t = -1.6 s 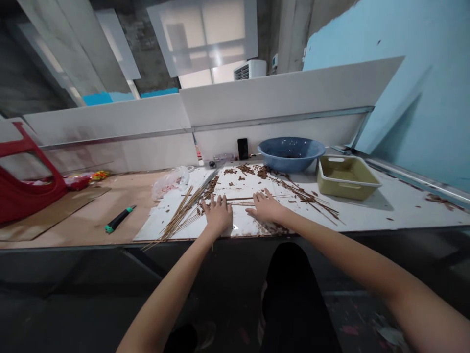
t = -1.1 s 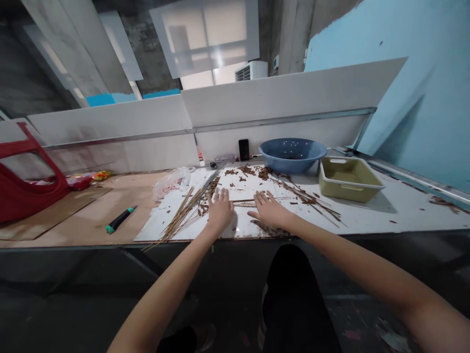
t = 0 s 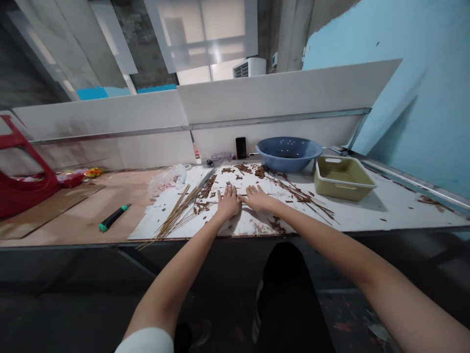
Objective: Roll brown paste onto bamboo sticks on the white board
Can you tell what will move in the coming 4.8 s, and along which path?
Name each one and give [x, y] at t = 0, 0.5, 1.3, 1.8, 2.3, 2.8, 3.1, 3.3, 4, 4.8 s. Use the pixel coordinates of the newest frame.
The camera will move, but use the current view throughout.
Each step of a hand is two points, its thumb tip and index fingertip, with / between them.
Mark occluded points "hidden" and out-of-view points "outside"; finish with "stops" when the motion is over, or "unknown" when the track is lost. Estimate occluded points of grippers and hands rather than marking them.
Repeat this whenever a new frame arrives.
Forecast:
left hand: [239, 198]/[236, 187] [236, 197]/[234, 188] [244, 202]/[242, 190] [241, 197]/[238, 190] [237, 198]/[233, 190] [238, 204]/[236, 191] [237, 206]/[235, 195] [236, 205]/[233, 192] [240, 207]/[234, 196] [240, 201]/[234, 192]
right hand: [239, 201]/[243, 190] [241, 202]/[245, 191] [245, 207]/[242, 195] [244, 203]/[246, 193] [245, 203]/[248, 192] [238, 206]/[231, 195] [234, 208]/[238, 198] [235, 204]/[239, 194] [241, 212]/[241, 200] [250, 207]/[251, 196]

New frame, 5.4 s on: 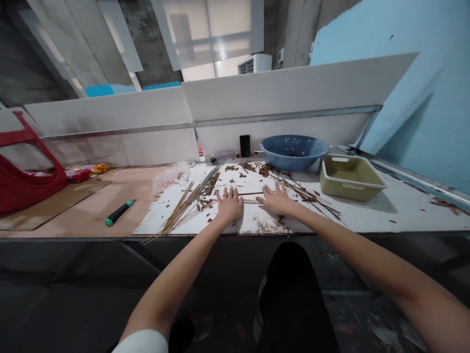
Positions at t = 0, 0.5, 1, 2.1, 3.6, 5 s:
right hand: [256, 204]/[257, 193] [248, 207]/[249, 194] [255, 206]/[252, 198] [256, 198]/[255, 187] [266, 192]/[261, 189] [257, 199]/[257, 192]

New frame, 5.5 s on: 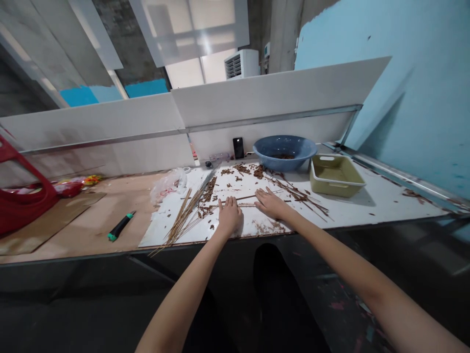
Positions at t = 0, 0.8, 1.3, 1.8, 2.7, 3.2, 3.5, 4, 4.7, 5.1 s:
right hand: [255, 203]/[254, 193] [255, 202]/[255, 192] [251, 203]/[253, 192] [254, 205]/[252, 194] [248, 214]/[243, 204] [249, 207]/[247, 196] [248, 204]/[249, 193] [247, 204]/[250, 192] [250, 210]/[252, 197] [250, 212]/[252, 198]

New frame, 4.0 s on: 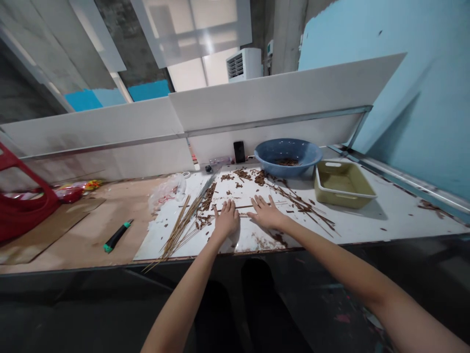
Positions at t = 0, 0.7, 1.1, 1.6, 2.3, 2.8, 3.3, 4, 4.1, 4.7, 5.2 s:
left hand: [237, 213]/[235, 204] [235, 222]/[234, 210] [234, 222]/[233, 209] [221, 219]/[219, 209] [221, 215]/[223, 209] [205, 205]/[202, 194] [204, 208]/[195, 195] [248, 218]/[246, 207] [248, 218]/[247, 206] [246, 216]/[244, 205] [245, 217]/[244, 206]
right hand: [248, 215]/[251, 201] [250, 222]/[253, 207] [251, 224]/[253, 207] [253, 224]/[254, 208] [253, 225]/[256, 208] [253, 225]/[256, 208] [253, 225]/[256, 208] [251, 221]/[252, 207] [249, 218]/[248, 204] [249, 216]/[249, 204] [252, 220]/[250, 207]

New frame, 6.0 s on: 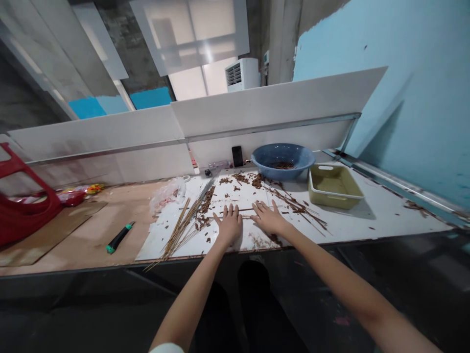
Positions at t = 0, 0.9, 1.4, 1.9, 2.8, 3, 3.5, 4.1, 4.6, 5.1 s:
left hand: [240, 218]/[239, 208] [239, 221]/[237, 211] [239, 222]/[237, 211] [236, 218]/[239, 215] [242, 218]/[240, 208] [242, 216]/[239, 206] [240, 218]/[238, 207] [239, 223]/[236, 212] [238, 223]/[233, 212] [235, 217]/[230, 208]
right hand: [253, 221]/[251, 208] [257, 223]/[257, 210] [260, 222]/[261, 211] [270, 214]/[267, 209] [249, 220]/[248, 210] [249, 217]/[251, 204] [253, 221]/[253, 208] [255, 226]/[257, 211] [254, 223]/[257, 209] [254, 218]/[258, 204]

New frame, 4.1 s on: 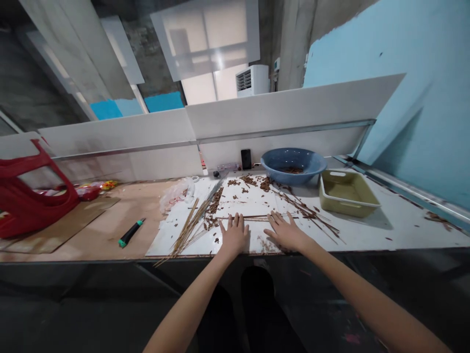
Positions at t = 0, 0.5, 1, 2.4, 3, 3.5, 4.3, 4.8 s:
left hand: [246, 223]/[243, 212] [246, 223]/[241, 212] [243, 217]/[237, 208] [251, 214]/[248, 205] [249, 220]/[247, 210] [247, 218]/[244, 209] stops
right hand: [263, 227]/[264, 212] [261, 224]/[264, 210] [261, 218]/[266, 205] [259, 218]/[257, 210] [262, 224]/[259, 212] [263, 221]/[261, 209] [265, 220]/[266, 208] [268, 218]/[267, 208]

